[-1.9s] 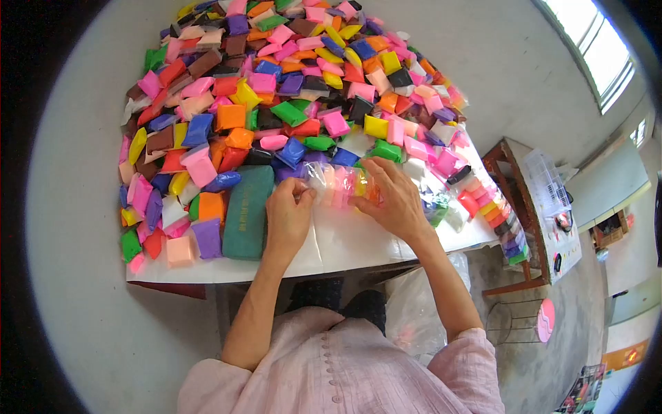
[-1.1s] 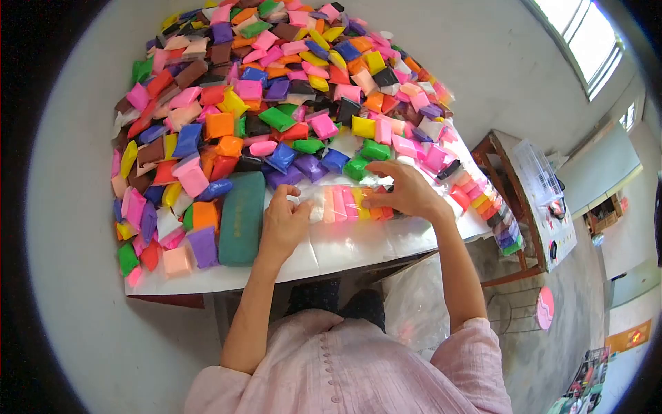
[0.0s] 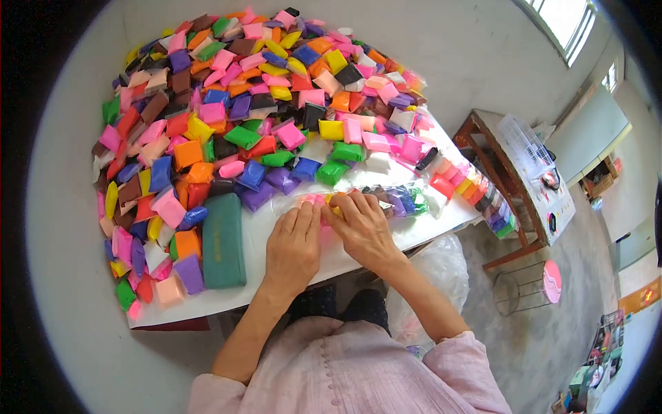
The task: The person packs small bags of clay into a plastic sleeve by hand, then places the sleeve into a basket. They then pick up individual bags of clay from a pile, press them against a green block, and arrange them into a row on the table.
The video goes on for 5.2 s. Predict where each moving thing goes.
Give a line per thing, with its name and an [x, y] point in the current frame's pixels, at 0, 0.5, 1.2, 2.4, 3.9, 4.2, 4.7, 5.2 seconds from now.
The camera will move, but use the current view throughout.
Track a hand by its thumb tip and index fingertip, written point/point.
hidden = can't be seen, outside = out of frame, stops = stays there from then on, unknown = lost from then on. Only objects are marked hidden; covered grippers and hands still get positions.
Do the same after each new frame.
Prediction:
left hand: [313, 235]/[317, 203] [314, 235]/[316, 208] [308, 241]/[313, 209] [385, 205]/[386, 189] [372, 212]/[380, 198] [373, 209]/[374, 203] [376, 205]/[378, 198] [379, 206]/[380, 203]
right hand: [334, 225]/[324, 205] [341, 223]/[333, 203] [423, 211]/[421, 197] [407, 205]/[405, 191] [398, 210]/[392, 198] [411, 208]/[409, 192] [399, 205]/[399, 199] [409, 208]/[407, 199]

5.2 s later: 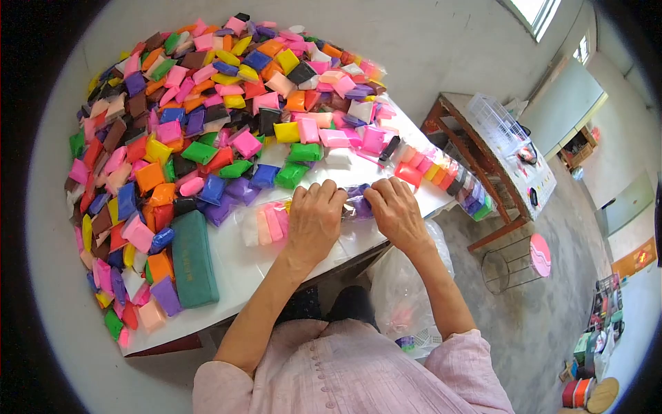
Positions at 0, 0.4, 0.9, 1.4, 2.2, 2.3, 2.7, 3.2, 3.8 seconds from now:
left hand: [339, 205]/[340, 201] [340, 208]/[342, 203] [341, 215]/[348, 199] [334, 223]/[343, 205] [318, 238]/[317, 217] [315, 240]/[315, 217] [308, 238]/[308, 211] stops
right hand: [372, 203]/[369, 194] [368, 211]/[361, 198] [374, 206]/[365, 193] [402, 205]/[394, 194] [370, 214]/[363, 201] [379, 212]/[372, 198] [349, 218]/[336, 205] [353, 214]/[344, 203] [364, 213]/[356, 201]

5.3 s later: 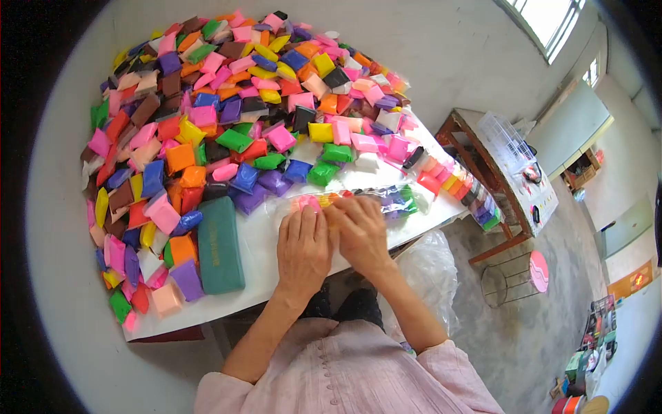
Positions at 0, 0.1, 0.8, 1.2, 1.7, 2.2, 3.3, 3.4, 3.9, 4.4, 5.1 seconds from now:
clear plastic sleeve of clay bags: [350, 206] [349, 207] [349, 222] [345, 229] [340, 229] [344, 226] [465, 367] [457, 370] [423, 375] [435, 347] [424, 339]
left hand: [327, 233]/[320, 208] [324, 234]/[318, 209] [319, 251]/[323, 223] [300, 255]/[302, 228] [293, 251]/[275, 206] [319, 251]/[320, 193] [403, 352]/[414, 345] [399, 354]/[408, 346] [391, 335]/[389, 327] [387, 325]/[402, 307] [363, 337]/[374, 317]
right hand: [338, 221]/[331, 205] [341, 219]/[336, 205] [395, 234]/[404, 208] [402, 245]/[415, 200] [405, 242]/[417, 196] [337, 250]/[344, 189] [472, 379]/[481, 375] [460, 380]/[469, 378] [430, 381]/[437, 382] [438, 356]/[447, 355] [408, 375]/[410, 374]

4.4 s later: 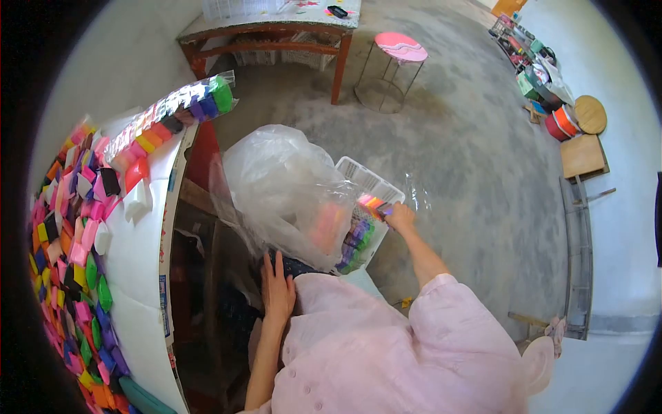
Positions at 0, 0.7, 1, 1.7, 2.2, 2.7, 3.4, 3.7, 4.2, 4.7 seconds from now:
clear plastic sleeve of clay bags: [379, 207] [363, 211] [363, 211] hidden hidden hidden hidden hidden hidden hidden
white clay bag: outside outside outside outside outside outside outside [132, 366] [138, 352] [136, 356]
left hand: [289, 277]/[277, 252] [291, 304]/[276, 281] [284, 317]/[270, 299] [150, 379]/[136, 375] [159, 373]/[148, 372] [159, 371]/[141, 365] [156, 367]/[140, 360] [169, 387]/[159, 388] [151, 373]/[138, 372] [148, 373]/[145, 373]
right hand: [384, 220]/[392, 208] [383, 260]/[384, 256] [368, 234]/[371, 223] [134, 345]/[123, 344] outside outside outside [115, 364]/[117, 365] [126, 343]/[124, 338] [150, 365]/[140, 358]

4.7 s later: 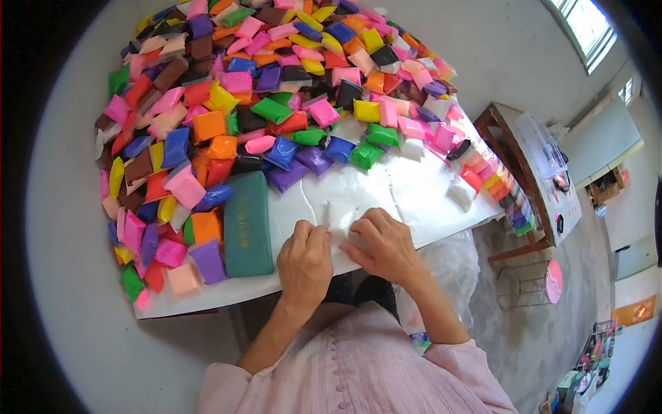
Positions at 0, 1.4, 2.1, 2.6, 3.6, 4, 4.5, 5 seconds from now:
white clay bag: [340, 218] [291, 201] [277, 206] stops
peach clay bag: [168, 121] [168, 121] [168, 121] [168, 121] [168, 121] [163, 122] [327, 205] [354, 235]
left hand: [326, 237]/[324, 233] [264, 273]/[247, 248] [284, 264]/[261, 243] [285, 264]/[262, 242] [324, 268]/[320, 251] [315, 264]/[308, 247] [332, 295]/[340, 280] [344, 262]/[336, 244]
right hand: [347, 243]/[357, 232] [291, 225]/[285, 189] [284, 228]/[283, 196] [284, 227]/[282, 194] [185, 158]/[189, 148] [155, 135]/[158, 123] [328, 175]/[332, 178] [374, 248]/[382, 240]

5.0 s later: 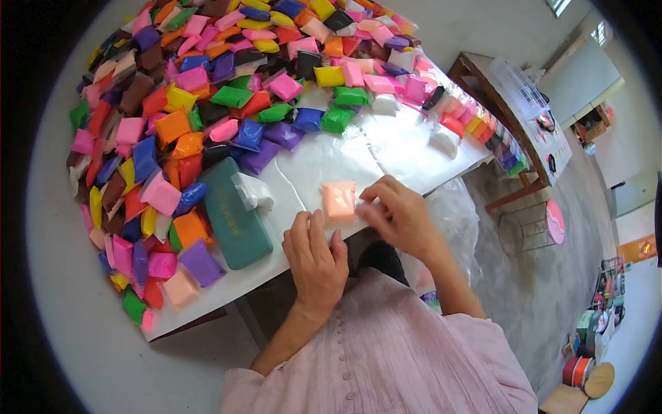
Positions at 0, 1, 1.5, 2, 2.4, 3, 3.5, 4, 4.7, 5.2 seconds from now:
peach clay bag: [338, 201] [344, 202] [330, 199] [319, 204] [291, 170] [262, 186] [267, 184] stops
pink clay bag: [353, 75] [353, 75] [353, 75] [353, 75] [353, 75] [353, 75] [353, 75] [353, 75] [348, 79] [354, 185]
left hand: [334, 232]/[321, 214] [332, 226]/[331, 224] [335, 237]/[333, 225] [324, 246]/[322, 232] [259, 255]/[258, 243] [250, 250]/[248, 239] [276, 258]/[267, 243] [337, 211]/[336, 204] [336, 206]/[331, 192] [346, 209]/[339, 201]
right hand: [362, 210]/[369, 201] [362, 222]/[371, 217] [326, 213]/[341, 200] [323, 217]/[331, 188] [297, 188]/[299, 165] [276, 201]/[263, 167] [301, 206]/[287, 162] [331, 165]/[328, 149] [345, 78]/[356, 61] [363, 194]/[366, 188]

